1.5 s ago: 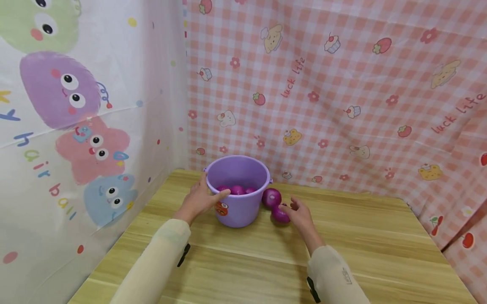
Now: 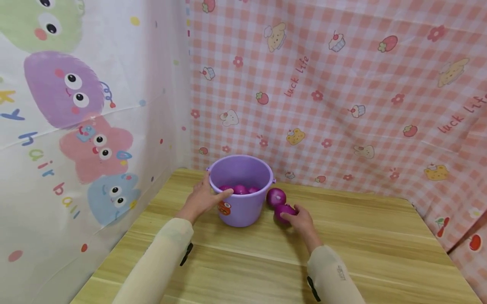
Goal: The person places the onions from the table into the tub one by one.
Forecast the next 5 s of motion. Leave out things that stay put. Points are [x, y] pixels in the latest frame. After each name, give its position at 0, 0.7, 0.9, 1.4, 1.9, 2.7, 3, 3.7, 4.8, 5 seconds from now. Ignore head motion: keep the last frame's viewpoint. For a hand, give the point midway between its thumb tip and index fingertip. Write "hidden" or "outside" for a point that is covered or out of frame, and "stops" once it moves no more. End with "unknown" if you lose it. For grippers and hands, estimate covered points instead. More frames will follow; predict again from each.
purple onion: [285, 214] [287, 214] [289, 210] [293, 202] [294, 191] [292, 175] [289, 172] [279, 170] [264, 170] [261, 171]
right hand: [286, 207] [288, 208] [290, 206] [293, 198] [295, 186] [292, 171] [290, 167] [279, 166] [265, 166] [262, 167]

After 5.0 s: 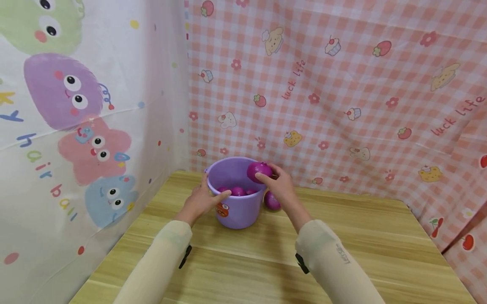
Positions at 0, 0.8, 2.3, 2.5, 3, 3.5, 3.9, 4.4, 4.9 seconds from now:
purple onion: [259, 172] [250, 183] [239, 182] stops
right hand: [260, 168] [257, 170] [281, 164] [285, 167] [288, 179] [281, 190] [276, 193] stops

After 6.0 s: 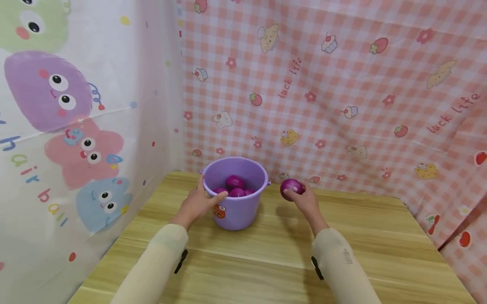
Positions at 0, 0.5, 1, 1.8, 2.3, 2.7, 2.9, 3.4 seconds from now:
purple onion: [291, 189] [292, 181] [291, 170] [275, 164] [259, 168] [252, 172] [252, 171] [247, 180]
right hand: [289, 185] [290, 175] [288, 165] [274, 160] [258, 163] [250, 166] stops

